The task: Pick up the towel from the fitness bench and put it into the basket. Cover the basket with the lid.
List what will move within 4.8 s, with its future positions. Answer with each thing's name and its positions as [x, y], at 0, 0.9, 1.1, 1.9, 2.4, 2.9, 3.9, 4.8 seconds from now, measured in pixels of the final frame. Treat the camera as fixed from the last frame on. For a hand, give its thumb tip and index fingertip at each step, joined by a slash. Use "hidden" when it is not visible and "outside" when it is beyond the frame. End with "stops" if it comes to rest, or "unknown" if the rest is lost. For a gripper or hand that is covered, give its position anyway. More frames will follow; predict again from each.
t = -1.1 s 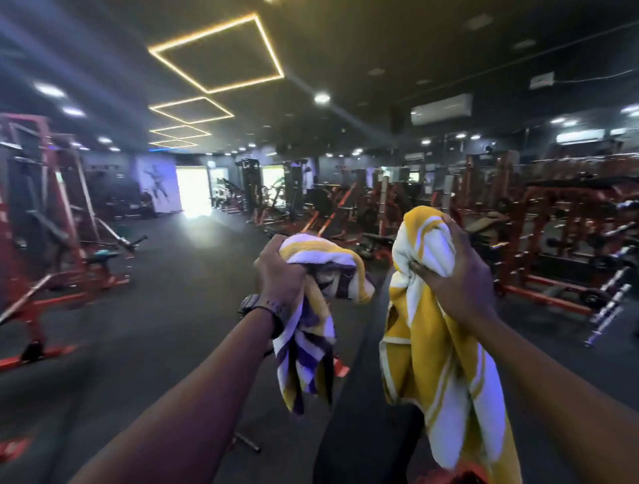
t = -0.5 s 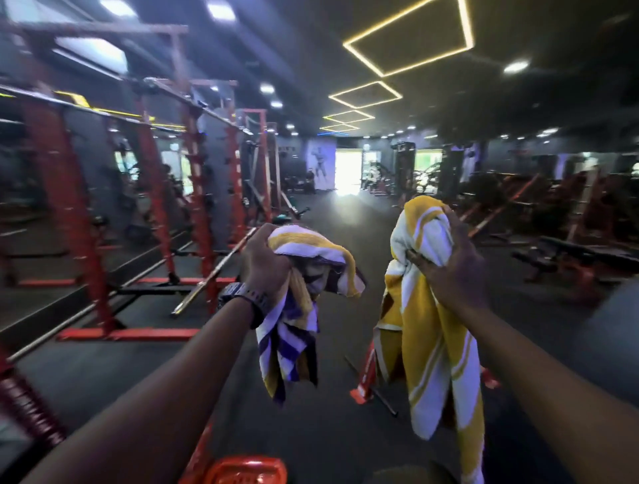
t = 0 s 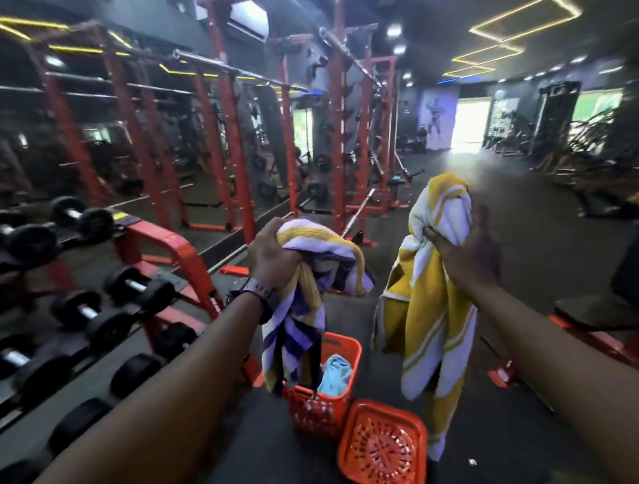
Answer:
purple, yellow and white striped towel: [307, 287] [286, 251] [288, 260] [308, 358] [309, 363] [305, 369] stops
yellow and white towel: [431, 299] [310, 256] [310, 269] [329, 370] [330, 376] stops
red plastic basket lid: [383, 446] [383, 446] [383, 446] [383, 446] [383, 446] [383, 446] [381, 438] [418, 367]
left hand: [302, 248]/[297, 232] [289, 253]/[288, 241] [293, 268]/[295, 255] [319, 376]/[317, 357] [320, 378]/[317, 359] [352, 351]/[351, 344] [363, 422]/[349, 420] [385, 353]/[375, 360]
right hand: [427, 230]/[467, 193] [314, 245]/[336, 231] [315, 260]/[336, 248] [323, 363]/[339, 354] [324, 368]/[340, 356] [355, 353]/[372, 351] [414, 457]/[431, 465] [472, 384]/[477, 394]

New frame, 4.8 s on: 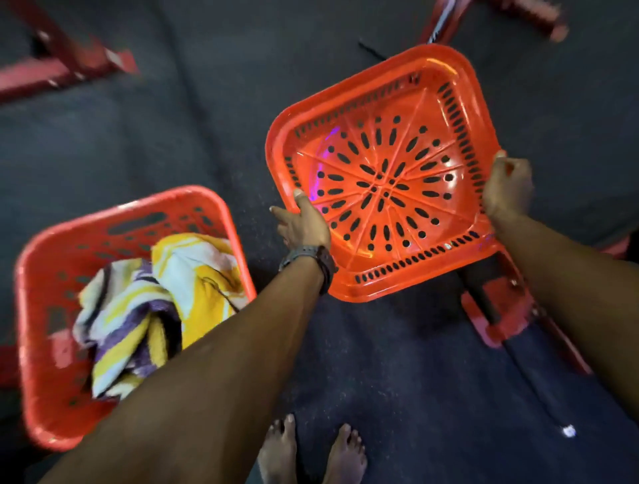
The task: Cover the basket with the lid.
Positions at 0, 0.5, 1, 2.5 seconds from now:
red plastic basket lid: [382, 180] outside [43, 258] [111, 311]
left hand: [295, 190]/[272, 211] outside outside [50, 316]/[42, 314]
right hand: [503, 153]/[498, 166] outside/[298, 25] [203, 190]/[203, 181] [175, 268]/[207, 256]

